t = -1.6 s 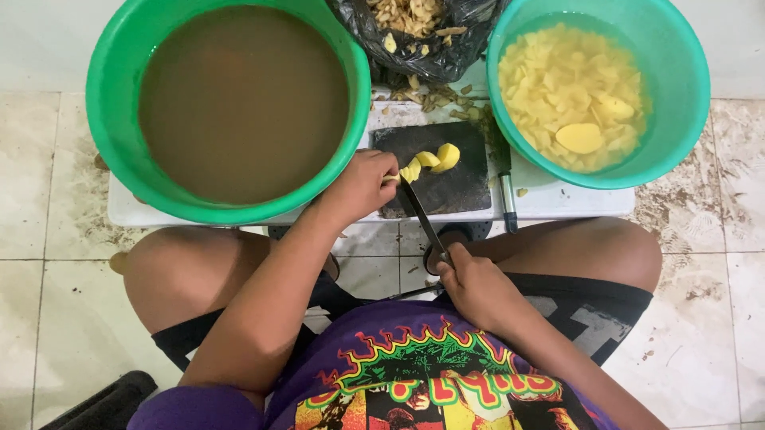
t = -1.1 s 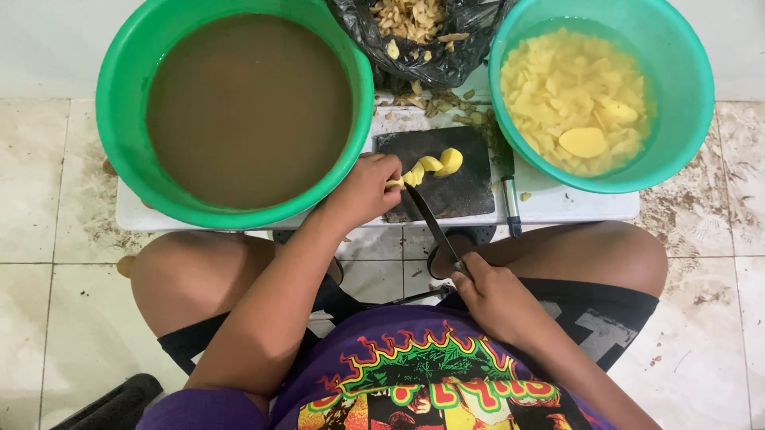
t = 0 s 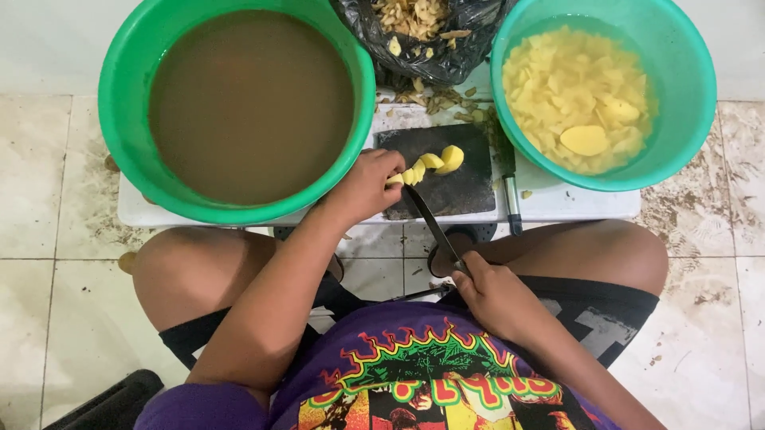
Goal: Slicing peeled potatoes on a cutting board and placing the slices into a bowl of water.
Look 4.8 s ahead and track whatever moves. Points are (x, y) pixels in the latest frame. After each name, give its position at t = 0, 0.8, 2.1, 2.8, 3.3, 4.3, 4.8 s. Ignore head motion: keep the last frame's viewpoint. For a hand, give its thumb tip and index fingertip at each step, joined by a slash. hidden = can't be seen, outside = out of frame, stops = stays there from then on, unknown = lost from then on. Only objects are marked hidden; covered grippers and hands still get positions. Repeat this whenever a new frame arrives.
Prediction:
left hand: (397, 187)/(399, 176) (395, 186)/(397, 178) (393, 186)/(391, 186) stops
right hand: (458, 277)/(463, 268) (445, 268)/(455, 259) (445, 270)/(452, 265) (458, 275)/(462, 268) (441, 271)/(451, 264) (445, 269)/(451, 261) (457, 276)/(461, 270)

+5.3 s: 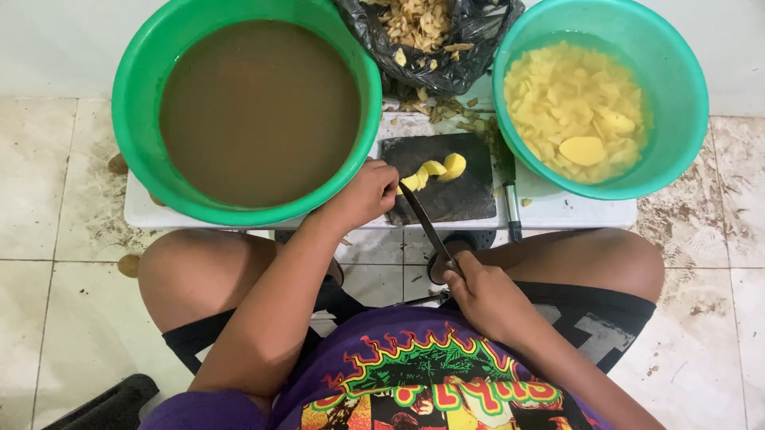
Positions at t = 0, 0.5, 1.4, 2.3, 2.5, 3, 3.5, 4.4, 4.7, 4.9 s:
kitchen knife with wooden handle: (435, 239) (435, 242) (432, 241) (434, 240) (432, 241) (436, 245) (434, 241) (463, 238) (466, 238) (461, 232)
left hand: (389, 193)/(387, 194) (392, 194)/(394, 190) (392, 190)/(387, 193) (390, 191)/(387, 195) (390, 190)/(386, 194) (393, 193)/(396, 189) (388, 193)/(390, 184) (393, 194)/(394, 184) (393, 193)/(418, 158) (383, 195)/(418, 151)
right hand: (450, 274)/(456, 272) (449, 278)/(457, 278) (444, 272)/(450, 269) (449, 277)/(455, 273) (444, 275)/(452, 273) (454, 280)/(458, 278) (449, 277)/(453, 274) (480, 283)/(482, 270) (479, 278)/(485, 264) (469, 269)/(477, 257)

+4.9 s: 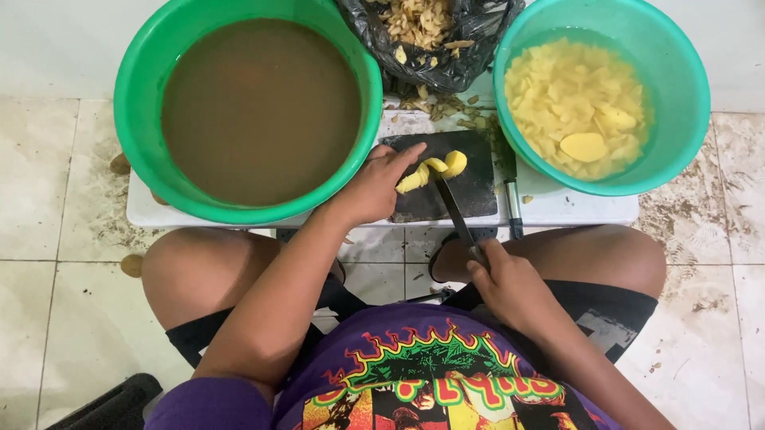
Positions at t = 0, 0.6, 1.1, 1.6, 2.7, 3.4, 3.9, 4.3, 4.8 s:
kitchen knife with wooden handle: (463, 228) (453, 230) (446, 230) (444, 230) (439, 226) (438, 226) (436, 226) (443, 217) (447, 217)
bunch of thin potato slices: (411, 182) (417, 186) (417, 186) (415, 186) (418, 183) (417, 185) (416, 185) (426, 174) (433, 170)
left hand: (384, 192)/(419, 148) (398, 201)/(421, 157) (403, 211)/(418, 164) (403, 203)/(414, 166) (402, 201)/(418, 160) (407, 209)/(420, 162) (407, 204)/(419, 158) (404, 190)/(414, 152) (400, 179)/(407, 147)
right hand: (470, 265)/(478, 253) (461, 259)/(458, 250) (458, 259)/(454, 248) (455, 261)/(452, 249) (453, 249)/(444, 239) (450, 253)/(440, 244) (451, 251)/(443, 241) (458, 243)/(448, 233) (464, 245)/(450, 236)

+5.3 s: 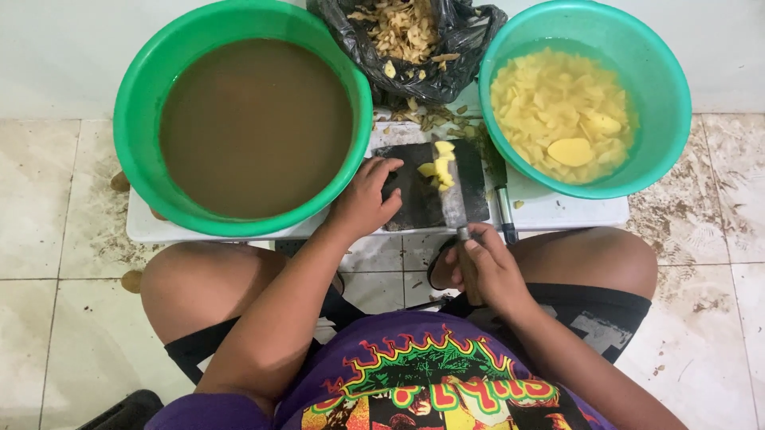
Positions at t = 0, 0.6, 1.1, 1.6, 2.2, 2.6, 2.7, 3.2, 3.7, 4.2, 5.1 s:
kitchen knife with wooden handle: (457, 215) (533, 174) (539, 164) (535, 166) (545, 164) (539, 165) (541, 160) (443, 211) (439, 214) (432, 214) (433, 220)
thick peeled potato slice: (427, 170) (427, 170) (427, 170) (430, 169) (415, 175) stops
left hand: (395, 191)/(401, 162) (395, 192)/(403, 165) (397, 192)/(405, 167) (424, 194)/(443, 163) (410, 185)/(416, 177) (403, 184)/(410, 171) (403, 183)/(410, 170) (400, 183)/(404, 174) (408, 183)/(410, 179) stops
right hand: (471, 242)/(460, 231) (542, 207)/(541, 192) (530, 211)/(545, 190) (526, 209)/(538, 190) (529, 203)/(540, 186) (527, 202)/(536, 188) (520, 207)/(533, 191) (444, 251)/(458, 237) (445, 254)/(452, 230) (440, 263)/(441, 223) (439, 275)/(438, 232)

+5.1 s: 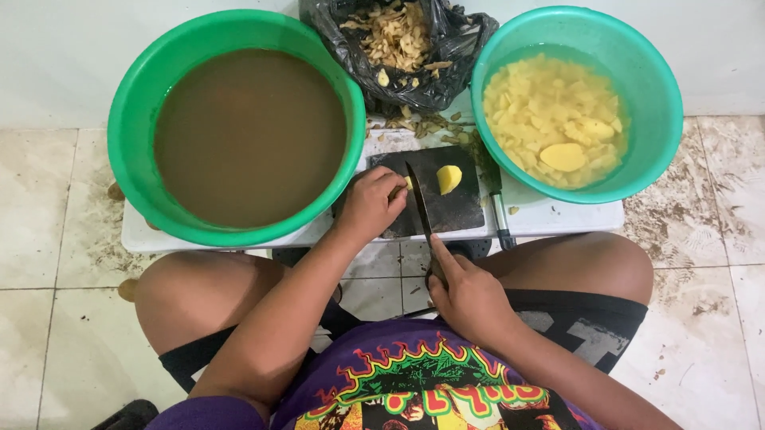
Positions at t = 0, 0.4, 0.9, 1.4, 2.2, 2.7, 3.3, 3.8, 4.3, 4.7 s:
kitchen knife with wooden handle: (428, 227) (428, 232) (431, 234) (434, 235) (429, 231) (431, 236) (438, 238) (432, 236) (429, 233) (437, 244)
right hand: (434, 282)/(433, 239) (437, 289)/(434, 244) (441, 288)/(441, 241) (444, 294)/(445, 250) (436, 293)/(436, 235) (441, 291)/(435, 235) (451, 300)/(448, 242) (447, 299)/(441, 243) (440, 287)/(435, 236) (457, 303)/(448, 250)

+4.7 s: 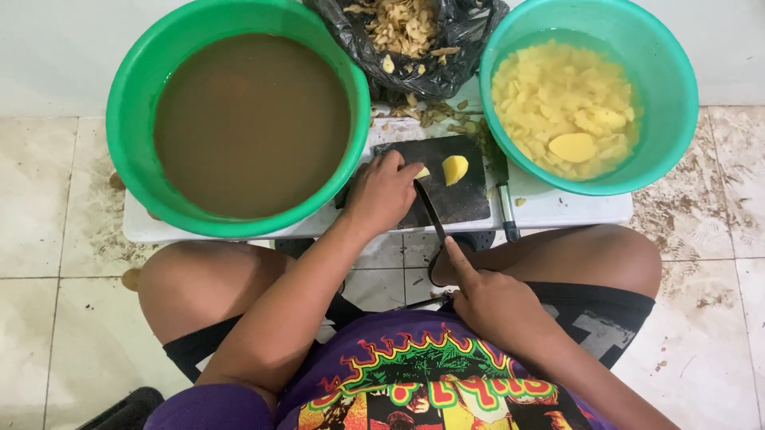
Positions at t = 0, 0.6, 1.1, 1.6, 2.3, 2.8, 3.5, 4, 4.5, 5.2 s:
left hand: (409, 184)/(419, 170) (405, 182)/(402, 184) (406, 180)/(413, 169) (403, 183)/(399, 184) (402, 183)/(400, 183) (402, 183)/(400, 184) (406, 184)/(404, 177) (405, 182)/(413, 171) (403, 184)/(398, 182) (403, 183)/(398, 184)
right hand: (460, 295)/(452, 242) (451, 291)/(448, 236) (445, 283)/(440, 228) (460, 299)/(454, 242) (447, 289)/(459, 241) (450, 284)/(460, 263) (444, 272)/(452, 253) (446, 278)/(455, 257) (458, 286)/(467, 273) (453, 285)/(463, 275)

